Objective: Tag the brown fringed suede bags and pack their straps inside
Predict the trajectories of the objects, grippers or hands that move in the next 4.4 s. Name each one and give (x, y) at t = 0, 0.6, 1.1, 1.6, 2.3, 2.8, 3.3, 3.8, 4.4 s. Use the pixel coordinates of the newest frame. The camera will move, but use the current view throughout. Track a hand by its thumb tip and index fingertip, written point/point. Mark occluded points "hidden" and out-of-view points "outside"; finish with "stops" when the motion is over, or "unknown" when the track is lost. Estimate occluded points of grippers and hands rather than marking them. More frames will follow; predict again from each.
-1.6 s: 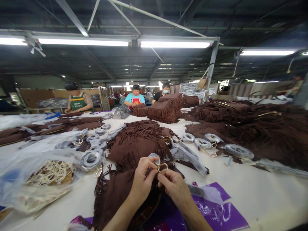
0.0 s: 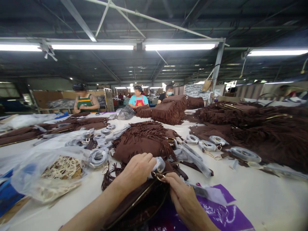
coiled strap in plastic wrap: (158, 165) (164, 177) (160, 179) (159, 184) stops
left hand: (150, 166)/(153, 170) (162, 183)/(167, 188) (171, 193)/(173, 192) (173, 199)/(176, 207) (173, 202)/(175, 211) (172, 202)/(176, 211) stops
right hand: (171, 188)/(160, 186) (177, 190)/(176, 190) (179, 187)/(182, 188) (182, 197)/(180, 187) (181, 203)/(179, 191) (183, 203)/(180, 192) (179, 205)/(175, 196) (179, 205)/(178, 203) (178, 202)/(176, 208)

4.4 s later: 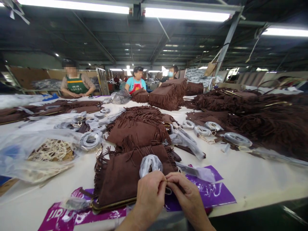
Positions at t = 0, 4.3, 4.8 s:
brown fringed suede bag: (131, 176) hidden (81, 107)
brown fringed suede bag: (137, 133) (137, 133) (137, 139)

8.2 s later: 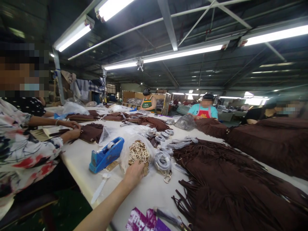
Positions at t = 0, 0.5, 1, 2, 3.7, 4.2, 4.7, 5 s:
brown fringed suede bag: (231, 202) (231, 202) (231, 202) (231, 202) outside outside stops
brown paper tag with string: hidden (155, 170) (210, 209) outside hidden hidden hidden hidden
left hand: (141, 176)/(143, 171) (157, 169)/(159, 166) (204, 194)/(215, 205) (158, 158)/(152, 152) outside unknown

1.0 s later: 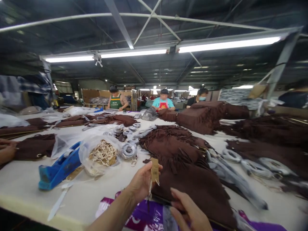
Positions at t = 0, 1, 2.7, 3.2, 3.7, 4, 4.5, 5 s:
brown fringed suede bag: (193, 189) (193, 189) (191, 185) (188, 185) (188, 185) (188, 185) (180, 184) (176, 183)
brown paper tag with string: (155, 170) (168, 191) hidden outside outside outside outside hidden
left hand: (152, 162)/(158, 166) (120, 150)/(116, 147) (212, 226)/(224, 229) outside outside outside outside (218, 219)/outside
right hand: (173, 205)/(170, 191) (185, 188)/(185, 192) unknown

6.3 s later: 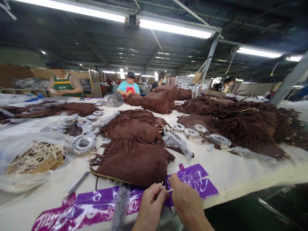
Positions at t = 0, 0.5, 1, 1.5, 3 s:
left hand: (170, 190)/(166, 201) (162, 183)/(160, 186) (162, 184)/(157, 185) (162, 186)/(161, 189) (163, 181)/(165, 188)
right hand: (173, 183)/(171, 188) (173, 186)/(173, 196) (169, 186)/(169, 194) (166, 185)/(166, 195) (167, 177)/(168, 186)

